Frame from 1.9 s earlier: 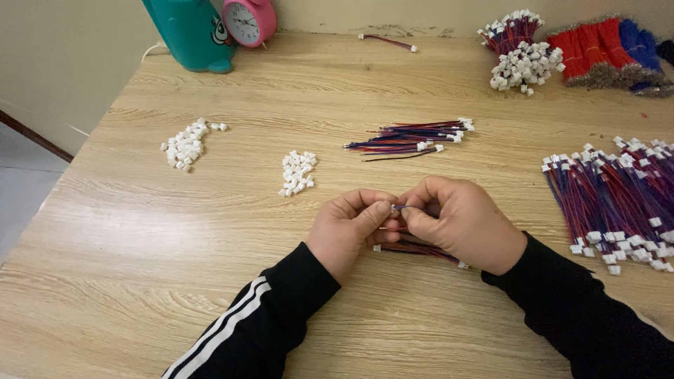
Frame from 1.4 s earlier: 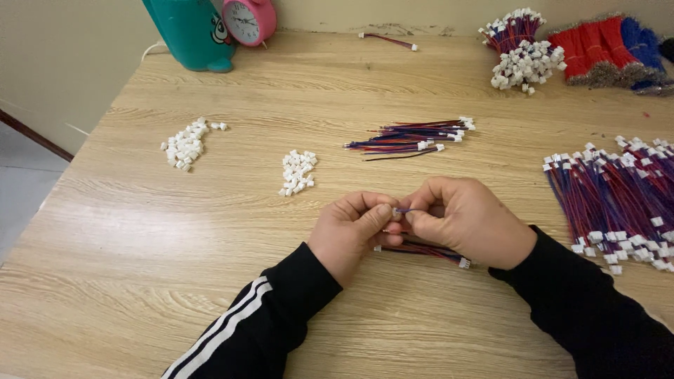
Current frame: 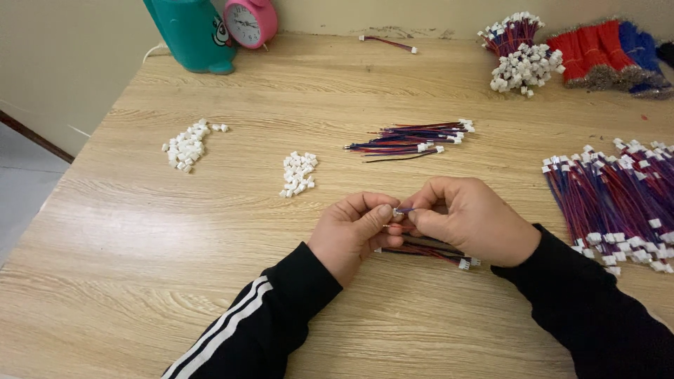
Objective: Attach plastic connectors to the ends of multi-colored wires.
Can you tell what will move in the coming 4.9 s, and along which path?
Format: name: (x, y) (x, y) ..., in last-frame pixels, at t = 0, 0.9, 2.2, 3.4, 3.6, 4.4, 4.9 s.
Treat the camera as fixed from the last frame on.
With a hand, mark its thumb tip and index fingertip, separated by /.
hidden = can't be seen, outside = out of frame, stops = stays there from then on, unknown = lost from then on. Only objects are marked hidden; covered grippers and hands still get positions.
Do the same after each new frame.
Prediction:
red, blue and black wire set: (412, 212) (412, 212) (400, 197) (403, 202) (404, 201) (399, 205) (433, 223)
small white plastic connector: (397, 213) (398, 213) (383, 202) (386, 205) (387, 204) (388, 206) (389, 222)
left hand: (389, 206)/(396, 204) (392, 209)/(397, 206) (378, 200)/(384, 196) (381, 204)/(386, 199) stops
right hand: (415, 222)/(413, 218) (406, 219)/(408, 217) (398, 208)/(405, 208) (405, 202)/(410, 213) (405, 200)/(414, 212) (397, 210)/(406, 217) (446, 166)/(445, 157)

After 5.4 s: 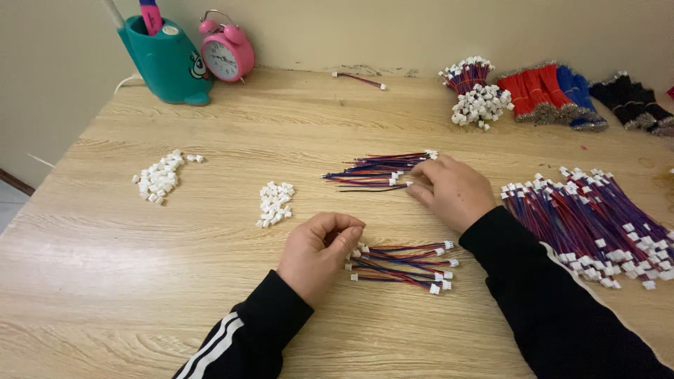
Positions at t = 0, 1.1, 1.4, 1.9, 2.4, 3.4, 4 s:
red, blue and black wire set: (376, 188) (418, 219) (411, 206) (396, 231) (403, 223) (401, 230) (392, 241)
left hand: (359, 227)/(360, 224) (409, 227)/(415, 217) (365, 217)/(369, 222) (377, 228)/(377, 235) (372, 222)/(370, 222) (319, 200)/(324, 196) (287, 218)/(287, 210)
right hand: (413, 191)/(413, 175) (421, 224)/(416, 216) (449, 195)/(450, 191) (390, 231)/(390, 230) (397, 223)/(399, 231) (395, 222)/(400, 235) (389, 235)/(393, 246)

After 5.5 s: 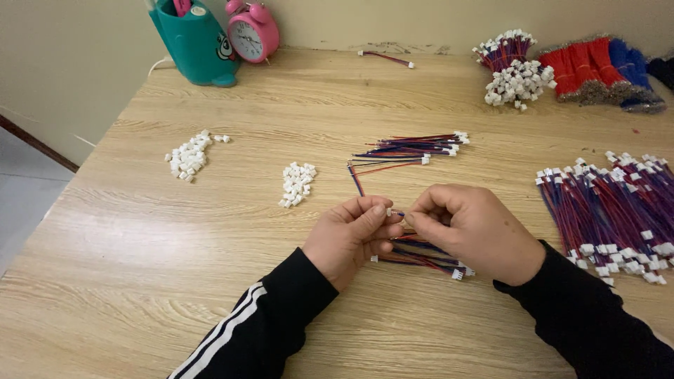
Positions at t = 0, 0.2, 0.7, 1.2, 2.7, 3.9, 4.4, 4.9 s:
red, blue and black wire set: (421, 223) (422, 223) (419, 221) (415, 219) (416, 225) (413, 213) stops
small white plastic connector: (389, 212) (392, 215) (396, 213) (393, 212) (401, 218) (391, 208) stops

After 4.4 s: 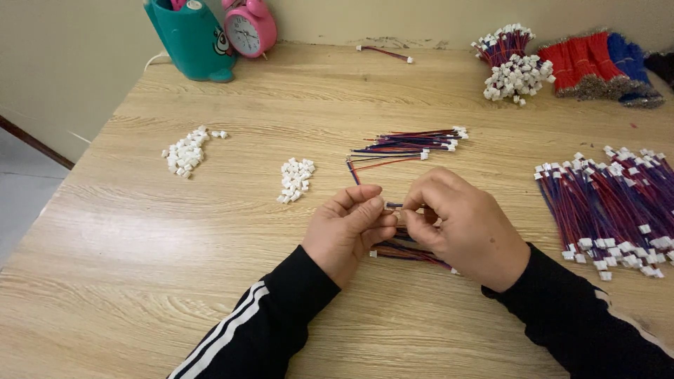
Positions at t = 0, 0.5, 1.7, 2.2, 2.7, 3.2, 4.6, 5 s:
red, blue and black wire set: (406, 208) (409, 211) (404, 240) stops
small white plastic connector: (384, 205) (388, 207) (362, 211) (362, 211) (362, 211) (362, 211) (362, 211) hidden
red, blue and black wire set: (355, 176) (355, 176) (346, 209) (357, 201) (341, 175) (359, 185) (413, 187) (396, 200)
splayed red, blue and black wire set: (388, 158) (388, 158) (388, 158) (380, 166) (371, 169) (363, 168) stops
left hand: (379, 200)/(378, 194) (383, 202)/(381, 193) (354, 205)/(350, 199) (365, 191)/(355, 183) (349, 170)/(350, 173) (363, 186)/(367, 184) (373, 194)/(372, 208) (390, 202)/(393, 203)
right hand: (404, 211)/(409, 215) (409, 211)/(413, 216) (488, 326)/(480, 302) unknown

